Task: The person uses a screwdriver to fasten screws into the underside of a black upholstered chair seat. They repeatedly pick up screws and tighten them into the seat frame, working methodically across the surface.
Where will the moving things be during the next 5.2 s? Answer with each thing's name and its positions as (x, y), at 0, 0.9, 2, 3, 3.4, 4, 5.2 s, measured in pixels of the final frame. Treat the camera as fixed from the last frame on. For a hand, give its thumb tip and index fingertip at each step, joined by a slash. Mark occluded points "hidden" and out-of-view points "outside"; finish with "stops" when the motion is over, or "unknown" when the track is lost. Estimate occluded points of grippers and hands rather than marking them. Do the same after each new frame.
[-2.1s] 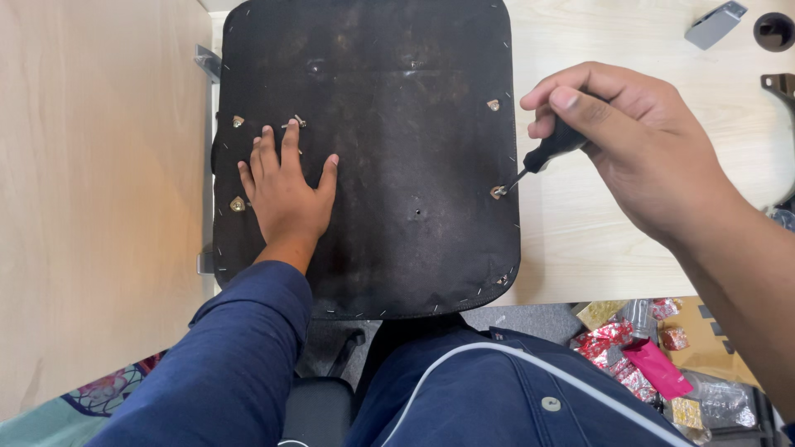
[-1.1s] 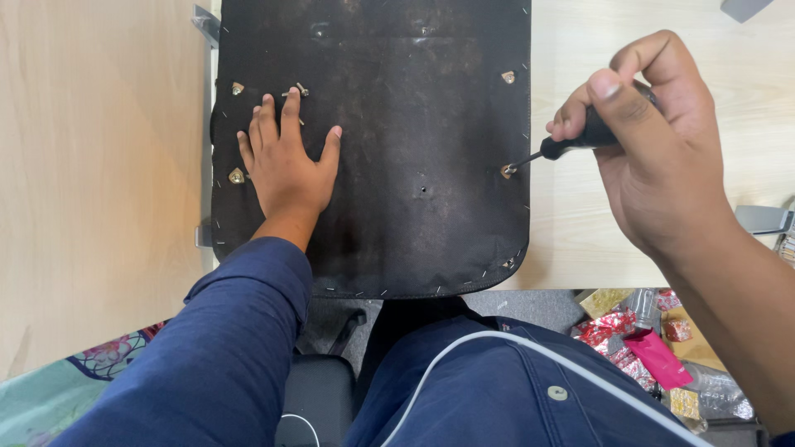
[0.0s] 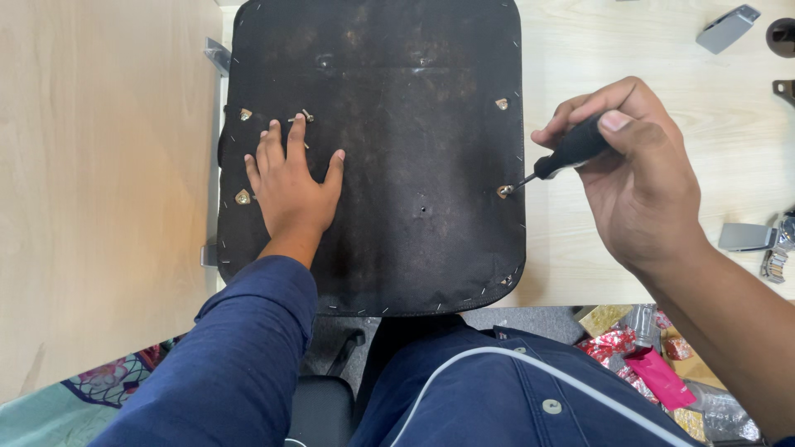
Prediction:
black-handled screwdriver: (569, 151) (565, 149) (574, 160) (558, 162) (557, 149) (568, 172) (567, 159)
right hand: (613, 126)/(582, 126) (600, 111)/(598, 112) (611, 132)/(581, 135) (589, 126)/(582, 136) (600, 114)/(553, 121) (612, 124)/(569, 137) (607, 119)/(601, 118)

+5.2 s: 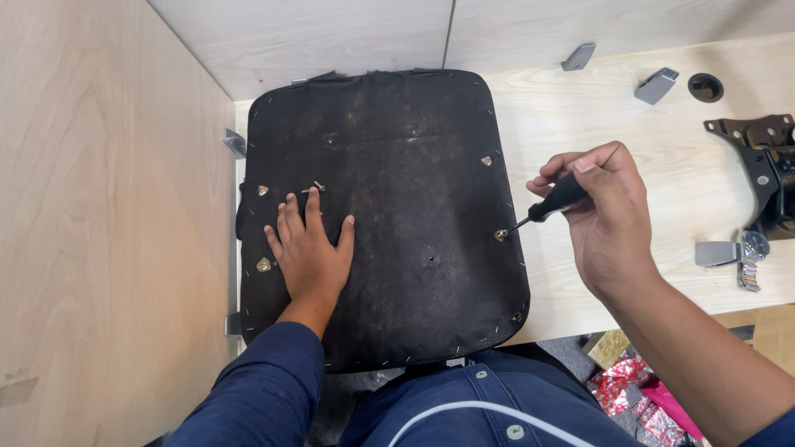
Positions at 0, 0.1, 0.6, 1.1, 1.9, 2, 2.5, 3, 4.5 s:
right hand: (583, 166)/(578, 165) (582, 168)/(582, 165) (593, 169)/(559, 172) (592, 165)/(548, 168) (590, 163)/(552, 164) (586, 165)/(551, 172) (589, 167)/(567, 170) (571, 171)/(554, 185) (599, 174)/(555, 180)

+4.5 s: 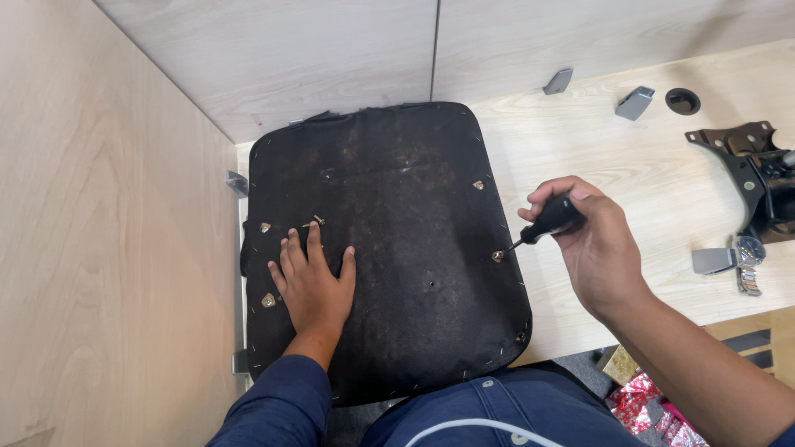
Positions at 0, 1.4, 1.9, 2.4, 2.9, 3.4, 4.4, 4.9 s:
left hand: (350, 252)/(312, 227) (350, 251)/(311, 226) (350, 252)/(312, 226) (349, 250)/(310, 225) (350, 251)/(310, 225) (348, 248)/(310, 224) (347, 253)/(314, 231) (364, 261)/(318, 242)
right hand: (581, 191)/(541, 199) (557, 181)/(534, 197) (558, 187)/(544, 199) (573, 184)/(530, 189) (554, 190)/(550, 198) (563, 186)/(524, 198) (556, 187)/(528, 201) (545, 191)/(545, 203)

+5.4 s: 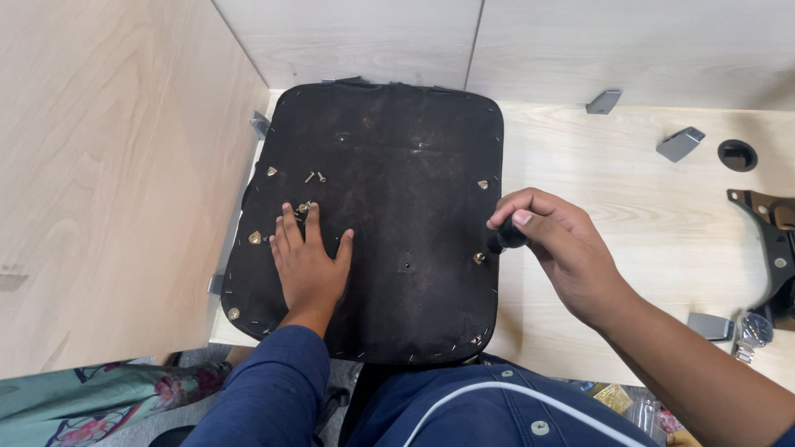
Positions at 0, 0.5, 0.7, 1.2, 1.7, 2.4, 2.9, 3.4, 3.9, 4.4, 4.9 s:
black-handled screwdriver: (507, 236) (516, 223) (520, 221) (522, 220) (521, 218) (520, 218) (523, 220) (525, 220) (523, 230) stops
right hand: (522, 214)/(500, 226) (544, 190)/(513, 203) (548, 196)/(514, 204) (537, 179)/(526, 197) (539, 186)/(523, 200) (545, 173)/(504, 195) (548, 185)/(511, 199) (550, 184)/(514, 203) (531, 198)/(535, 211) (534, 191)/(522, 206) (538, 193)/(522, 212)

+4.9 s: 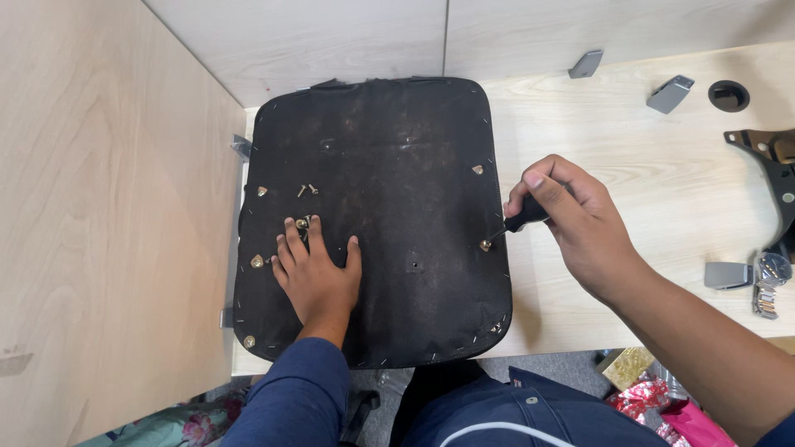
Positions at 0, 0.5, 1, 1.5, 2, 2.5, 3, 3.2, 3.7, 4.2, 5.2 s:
black-handled screwdriver: (525, 214) (529, 214) (528, 217) (530, 220) (531, 203) (522, 214) (525, 209) (523, 212) (529, 200) (520, 212) (533, 197)
right hand: (537, 174)/(523, 195) (542, 175)/(528, 197) (540, 175)/(527, 196) (539, 177)/(527, 201) (561, 175)/(521, 181) (529, 177)/(533, 182) (550, 176)/(522, 193) (534, 172)/(533, 185) (549, 165)/(511, 184) (529, 172)/(527, 186) (559, 162)/(517, 176)

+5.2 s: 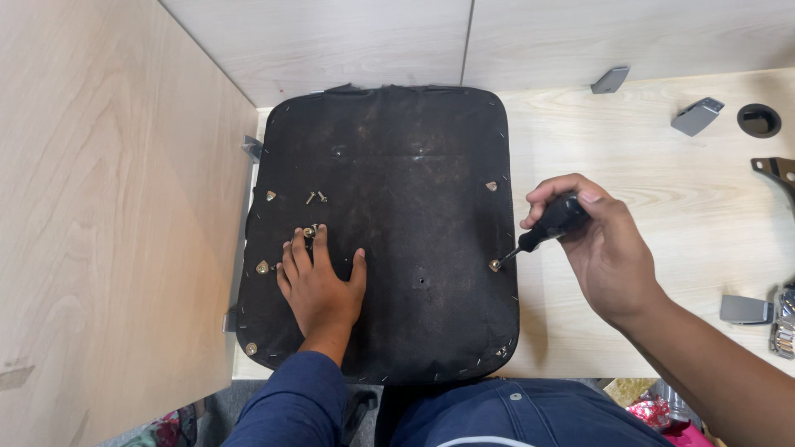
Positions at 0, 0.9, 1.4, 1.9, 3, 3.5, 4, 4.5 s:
black-handled screwdriver: (550, 223) (539, 223) (522, 243) (538, 234) (537, 237) (540, 226) (545, 226) (537, 219)
left hand: (361, 254)/(319, 230) (361, 252)/(320, 229) (361, 253)/(320, 230) (361, 255)/(320, 231) (361, 254)/(320, 229) (361, 254)/(321, 227) (363, 255)/(321, 227) (353, 252)/(307, 220)
right hand: (580, 190)/(534, 200) (558, 190)/(521, 205) (521, 209)/(515, 228) (551, 199)/(543, 213) (549, 198)/(552, 206) (568, 194)/(534, 206) (563, 190)/(558, 189) (571, 185)/(533, 197)

